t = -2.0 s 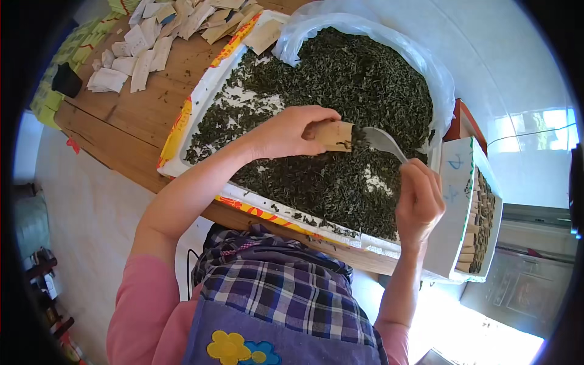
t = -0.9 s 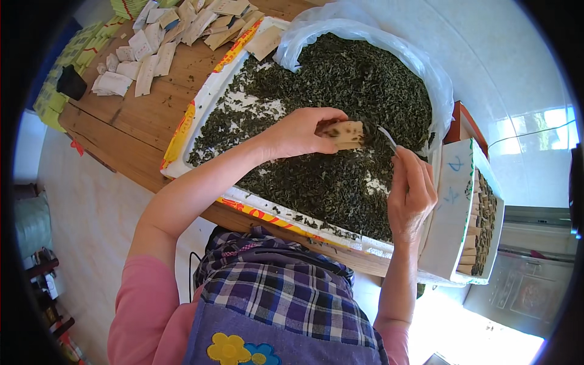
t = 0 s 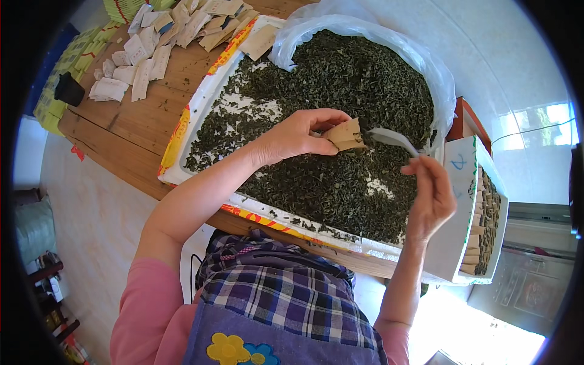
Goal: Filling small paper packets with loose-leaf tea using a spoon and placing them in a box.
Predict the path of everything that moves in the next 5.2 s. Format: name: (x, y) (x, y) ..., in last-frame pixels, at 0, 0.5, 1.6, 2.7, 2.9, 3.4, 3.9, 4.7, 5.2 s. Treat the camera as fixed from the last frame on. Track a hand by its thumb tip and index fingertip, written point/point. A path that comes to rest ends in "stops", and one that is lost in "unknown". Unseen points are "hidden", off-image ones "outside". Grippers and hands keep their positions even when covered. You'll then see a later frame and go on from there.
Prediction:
translucent plastic spoon: (398, 140) (385, 143) (382, 148) (390, 156) (396, 152) (395, 149) (400, 150) (385, 145) (363, 174)
brown paper packet: (342, 136) (345, 143) (338, 146) (341, 146) (342, 142) (343, 143) (336, 138) (333, 137) (332, 128)
left hand: (337, 154)/(350, 122) (340, 159)/(355, 126) (331, 162)/(350, 132) (333, 163)/(352, 133) (332, 159)/(350, 127) (332, 157)/(345, 125) (332, 157)/(346, 119) (326, 154)/(345, 123) (328, 142)/(339, 115)
right hand: (422, 166)/(419, 154) (405, 168)/(402, 156) (403, 172)/(399, 164) (409, 183)/(410, 175) (415, 180)/(417, 171) (412, 176)/(413, 166) (418, 180)/(420, 170) (398, 175)/(399, 165) (376, 191)/(377, 182)

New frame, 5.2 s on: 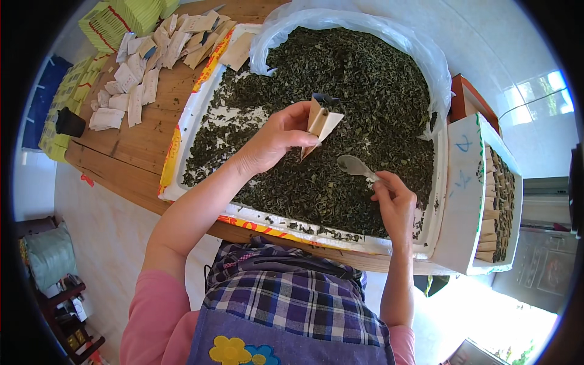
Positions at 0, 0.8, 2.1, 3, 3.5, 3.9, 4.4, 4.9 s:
translucent plastic spoon: (360, 169) (361, 167) (410, 188) stops
brown paper packet: (318, 126) (320, 128) (324, 135) (509, 183) (483, 225) (480, 224) (479, 226) hidden
left hand: (315, 141)/(325, 111) (309, 136)/(334, 113) (328, 154)/(327, 104) (296, 128)/(303, 96) (294, 127)/(303, 109) (292, 125)/(300, 109) (294, 126)/(303, 111) (310, 130)/(316, 114)
right hand: (377, 185)/(377, 175) (378, 181)/(380, 173) (344, 132)/(342, 132) (517, 200)/(517, 196) (488, 216)/(488, 214) (487, 216)/(488, 215) (487, 220)/(489, 216) (468, 207)/(470, 201)

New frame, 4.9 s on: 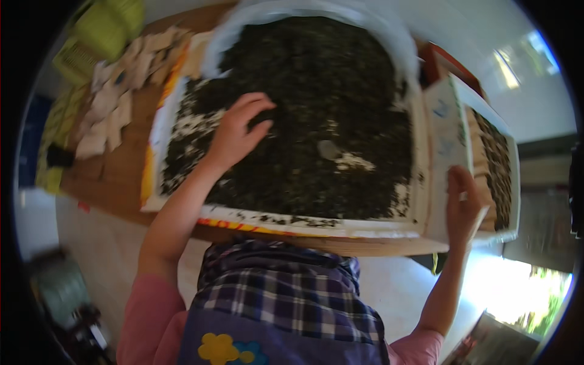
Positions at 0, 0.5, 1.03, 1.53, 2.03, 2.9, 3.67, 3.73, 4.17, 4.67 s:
translucent plastic spoon: (333, 153) (345, 150) (351, 143) (341, 140) (379, 112) (303, 117) (336, 103) (338, 102) (356, 96) (325, 98)
brown paper packet: (115, 130) (115, 130) (114, 127) (165, 94) (256, 114) (266, 117) (273, 123) (273, 123) (259, 108) (253, 105)
left hand: (267, 125)/(270, 107) (158, 115)/(155, 100) (124, 129)/(115, 131) (176, 111)/(164, 83) (257, 135)/(253, 100) (262, 135)/(260, 102) (267, 142)/(272, 105) (267, 142)/(272, 105) (263, 129)/(259, 95) (261, 124)/(254, 91)
right hand: (452, 175)/(453, 169) (368, 160)/(368, 158) (376, 158)/(375, 155) (374, 150)/(373, 146) (395, 124)/(392, 121) (318, 120)/(315, 115) (299, 120)/(296, 117) (300, 120)/(297, 116) (381, 109)/(376, 105) (340, 100)/(339, 96)

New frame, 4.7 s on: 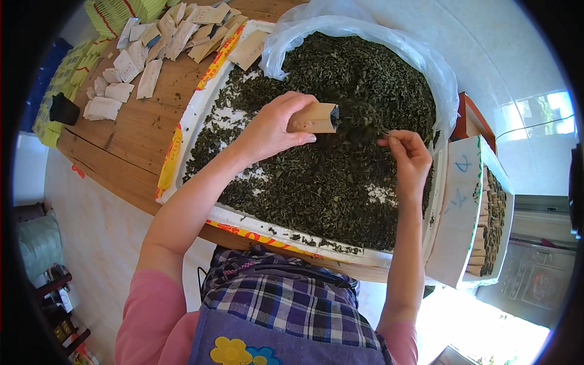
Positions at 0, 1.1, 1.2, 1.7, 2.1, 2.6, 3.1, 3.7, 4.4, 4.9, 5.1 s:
translucent plastic spoon: (382, 133) (372, 143) (379, 141) (359, 132) (386, 124) (388, 122) (368, 130) (363, 135) (374, 143) (370, 152) (366, 153)
brown paper packet: (313, 118) (316, 121) (315, 122) (318, 127) (320, 127) (319, 126) (319, 127) (321, 133) (319, 137) stops
left hand: (315, 140)/(317, 104) (309, 139)/(314, 107) (311, 140)/(312, 109) (313, 146)/(317, 113) (316, 148)/(319, 115) (317, 147)/(320, 113) (316, 148)/(319, 114) (314, 152)/(319, 118) (310, 152)/(320, 120) stops
right hand: (392, 138)/(391, 134) (381, 148)/(379, 145) (389, 148)/(388, 143) (378, 150)/(374, 147) (400, 136)/(399, 133) (402, 137)/(401, 129) (387, 156)/(382, 152) (370, 143)/(371, 140) (383, 156)/(382, 152) (379, 167)/(378, 163) (375, 168)/(372, 166)

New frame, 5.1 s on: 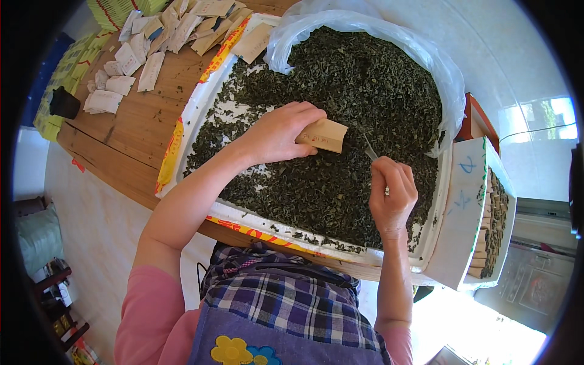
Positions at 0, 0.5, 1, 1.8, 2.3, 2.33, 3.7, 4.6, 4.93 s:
translucent plastic spoon: (370, 151) (367, 153) (371, 148) (364, 140) (392, 141) (392, 143) (376, 120) (360, 175) (360, 175)
brown paper packet: (322, 135) (321, 136) (322, 134) (323, 131) (324, 125) (322, 123) (322, 125) (313, 125) (310, 129)
right hand: (378, 166)/(376, 164) (374, 174)/(371, 170) (380, 179)/(380, 171) (379, 172)/(377, 162) (411, 174)/(411, 170) (411, 174)/(411, 169) (407, 161)/(400, 157) (374, 153)/(373, 139) (340, 141)/(340, 130)

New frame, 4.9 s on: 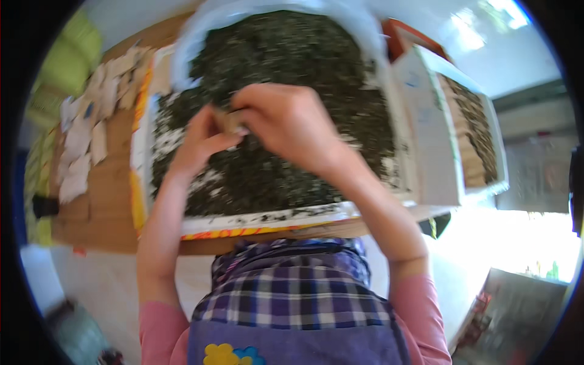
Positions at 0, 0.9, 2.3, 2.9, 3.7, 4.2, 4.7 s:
translucent plastic spoon: (299, 138) (299, 138) (299, 138) (299, 138) (305, 138) (309, 131) (338, 104)
brown paper packet: (228, 121) (489, 136) (465, 165) hidden hidden hidden hidden
brown paper packet: (99, 142) (99, 142) (99, 142) (99, 142) (95, 134) (97, 136) (188, 113)
left hand: (237, 138)/(234, 111) (223, 133)/(228, 99) (223, 127)/(227, 106) (230, 127)/(232, 106) (114, 125)/(100, 126) (107, 141)/(99, 140) (185, 140)/(181, 102)
right hand: (248, 117)/(242, 108) (502, 146)/(502, 145) (474, 169)/(477, 164) (475, 135)/(475, 128) (326, 151)/(327, 143) (342, 145)/(341, 143) (354, 117)/(354, 112)

